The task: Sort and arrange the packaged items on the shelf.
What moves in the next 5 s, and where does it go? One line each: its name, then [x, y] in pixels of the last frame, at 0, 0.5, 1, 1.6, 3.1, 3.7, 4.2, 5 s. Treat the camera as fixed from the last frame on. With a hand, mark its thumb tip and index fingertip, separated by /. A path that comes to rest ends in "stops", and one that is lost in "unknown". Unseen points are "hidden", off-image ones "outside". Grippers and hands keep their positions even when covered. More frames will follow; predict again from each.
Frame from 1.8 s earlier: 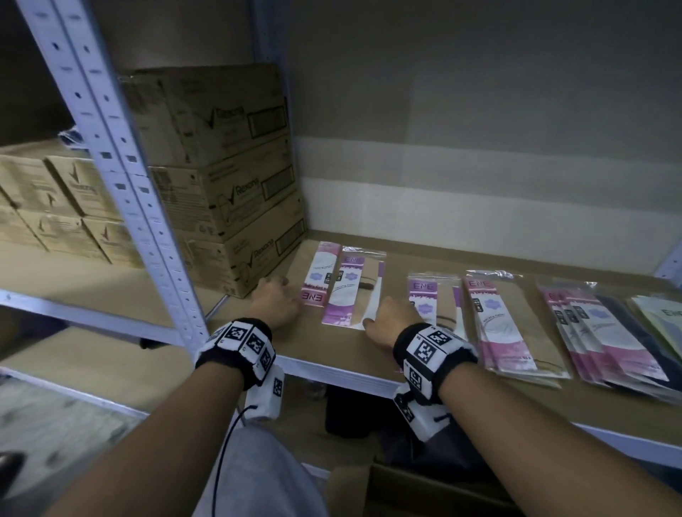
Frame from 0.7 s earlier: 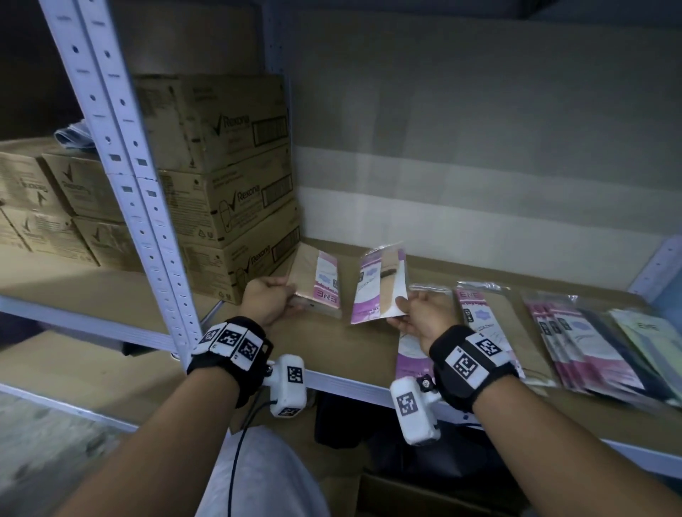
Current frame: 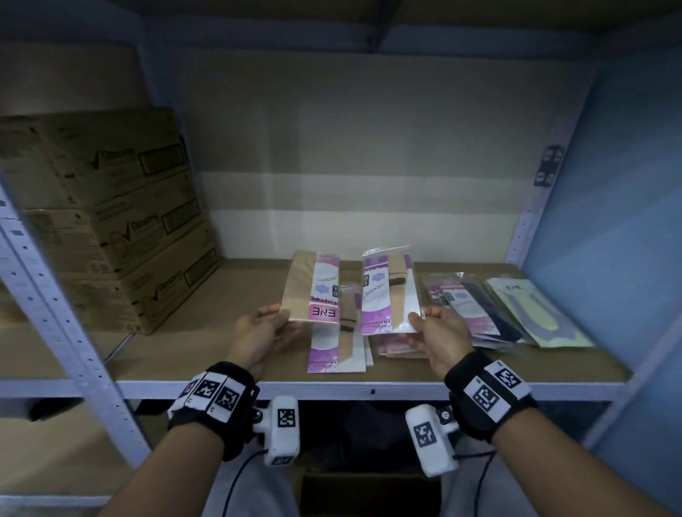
beige stocking packet with pink label: [312, 287] [312, 284] [280, 288] [296, 287] [343, 297] [387, 308] [402, 311] [403, 311]
stocking packet with purple label: [389, 291] [393, 298] [343, 316] [338, 328] [339, 320] [339, 320] [339, 320] [341, 325]
left hand: [287, 314]/[284, 309] [286, 311]/[281, 306] [252, 316]/[248, 310] [269, 316]/[263, 311] [321, 327]/[307, 311] [381, 329]/[375, 313] [400, 345]/[392, 337] [323, 374]/[324, 340]
right hand: [410, 319]/[410, 315] [414, 323]/[416, 318] [365, 335]/[372, 330] [363, 332]/[368, 346] [364, 322]/[367, 326] [430, 320]/[424, 313] [438, 341]/[431, 342] [351, 371]/[349, 351]

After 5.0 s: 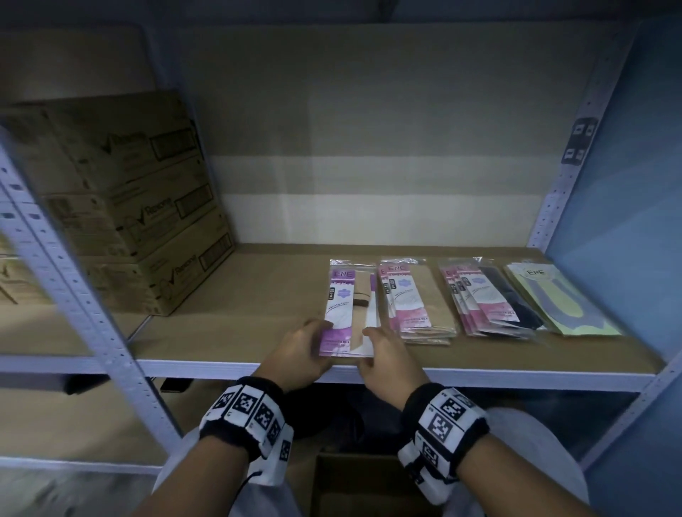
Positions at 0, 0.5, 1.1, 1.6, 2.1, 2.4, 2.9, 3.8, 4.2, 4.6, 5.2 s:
beige stocking packet with pink label: [416, 297] [416, 297] [416, 297] [416, 297] [416, 297] [416, 297] [411, 293] [412, 291] [396, 290] [360, 286] [355, 284]
stocking packet with purple label: [351, 309] [351, 303] [333, 299] [286, 293] [280, 291] [277, 287] [274, 292] stops
stack of purple-label stocking packets: [352, 314] [350, 306] [333, 303] [285, 296] [279, 295] [278, 291] [276, 297] stops
stack of beige stocking packets: [417, 304] [417, 304] [417, 304] [417, 304] [417, 304] [417, 304] [412, 298] [414, 297] [398, 295] [360, 291] [355, 290]
left hand: [332, 358]/[333, 324] [332, 342]/[335, 319] [312, 338]/[317, 319] [256, 332]/[266, 315] [249, 325]/[261, 313] [284, 319]/[283, 292] [399, 338]/[401, 303] [400, 332]/[405, 307] [382, 331]/[387, 306] [344, 326]/[349, 302] [337, 321]/[341, 292]
right hand: [360, 355]/[358, 335] [364, 341]/[359, 332] [340, 339]/[335, 332] [293, 327]/[284, 322] [276, 328]/[275, 317] [311, 317]/[314, 302] [429, 344]/[428, 307] [431, 338]/[425, 312] [417, 337]/[408, 311] [377, 333]/[366, 309] [374, 324]/[364, 296]

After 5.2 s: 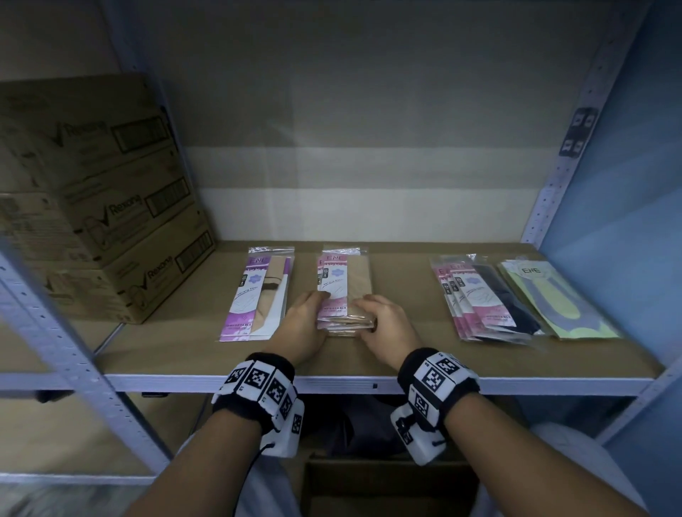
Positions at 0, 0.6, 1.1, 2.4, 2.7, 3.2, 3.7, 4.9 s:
stack of black stocking packets: [485, 300] [476, 294] [477, 295] [428, 289] [432, 289] stops
stack of light green sock packets: [557, 298] [557, 298] [557, 298] [557, 298] [557, 298] [547, 297] [541, 295] [500, 290]
left hand: [324, 327]/[329, 296] [446, 333]/[447, 291] [485, 342]/[492, 311] [417, 334]/[426, 303] [435, 334]/[431, 287] [560, 339]/[553, 303] [567, 335]/[560, 311] [509, 321]/[509, 302]
right hand: [365, 331]/[354, 300] [486, 332]/[486, 303] [522, 348]/[513, 314] [453, 337]/[447, 307] [456, 343]/[456, 299] [598, 337]/[591, 317] [590, 336]/[587, 322] [537, 331]/[533, 315]

